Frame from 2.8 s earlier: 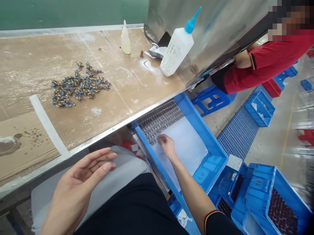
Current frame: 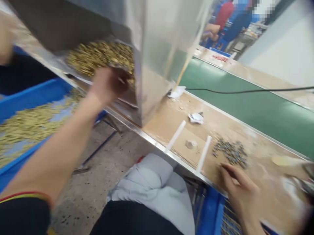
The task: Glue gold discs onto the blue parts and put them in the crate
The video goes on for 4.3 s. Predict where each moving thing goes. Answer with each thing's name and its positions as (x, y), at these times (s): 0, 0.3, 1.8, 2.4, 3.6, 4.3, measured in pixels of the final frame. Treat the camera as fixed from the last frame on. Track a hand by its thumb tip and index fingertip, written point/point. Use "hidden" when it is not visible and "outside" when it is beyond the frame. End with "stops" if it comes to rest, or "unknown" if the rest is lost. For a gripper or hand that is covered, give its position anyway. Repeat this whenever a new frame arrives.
small gold disc: hidden (147, 139) (180, 145) (180, 145) (180, 145) (187, 150)
small blue and gold part: hidden hidden (193, 141) (197, 140) (195, 139) (199, 150)
left hand: (125, 78)/(132, 96) (145, 134)/(142, 132) (182, 145)/(184, 142) (182, 145)/(184, 142) (182, 145)/(184, 142) (189, 151)/(189, 147)
right hand: (223, 171)/(223, 167) (223, 168)/(221, 165) (201, 142)/(194, 141) (204, 141)/(197, 140) (202, 139)/(197, 138) (206, 152)/(203, 151)

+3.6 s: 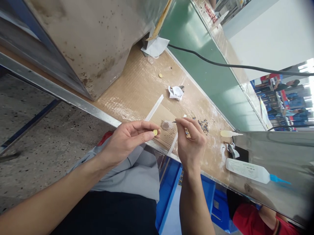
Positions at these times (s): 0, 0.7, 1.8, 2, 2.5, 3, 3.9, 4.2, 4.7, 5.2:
small gold disc: (155, 133) (166, 142) (178, 153) (177, 154) (179, 155) (181, 159) (187, 170) (192, 173) (202, 191) (176, 187)
small blue and gold part: (174, 122) (181, 142) (183, 155) (183, 155) (184, 155) (183, 160) (188, 174) (192, 177) (202, 192) (177, 188)
left hand: (158, 133)/(160, 129) (169, 145)/(169, 137) (182, 153)/(183, 147) (182, 154)/(182, 149) (182, 156)/(182, 151) (184, 159)/(193, 159) (179, 166)/(192, 156) (190, 172)/(192, 157) (197, 194)/(189, 175) (193, 188)/(185, 172)
right hand: (183, 122)/(176, 121) (189, 144)/(187, 145) (188, 155)/(190, 158) (189, 156)/(189, 158) (189, 161)/(188, 161) (179, 169)/(183, 170) (191, 171)/(193, 172) (195, 175)/(200, 176) (204, 196)/(201, 191) (178, 182)/(176, 184)

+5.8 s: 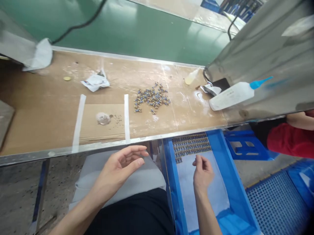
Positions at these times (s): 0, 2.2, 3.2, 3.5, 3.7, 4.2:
left hand: (145, 157)/(146, 149) (37, 158)/(51, 153) (67, 143)/(73, 136) (66, 142)/(74, 133) (65, 142)/(74, 133) (70, 142)/(77, 132)
right hand: (199, 154)/(196, 156) (143, 120)/(140, 120) (84, 117)/(77, 122) (83, 118)/(74, 124) (82, 119)/(75, 125) (84, 115)/(78, 118)

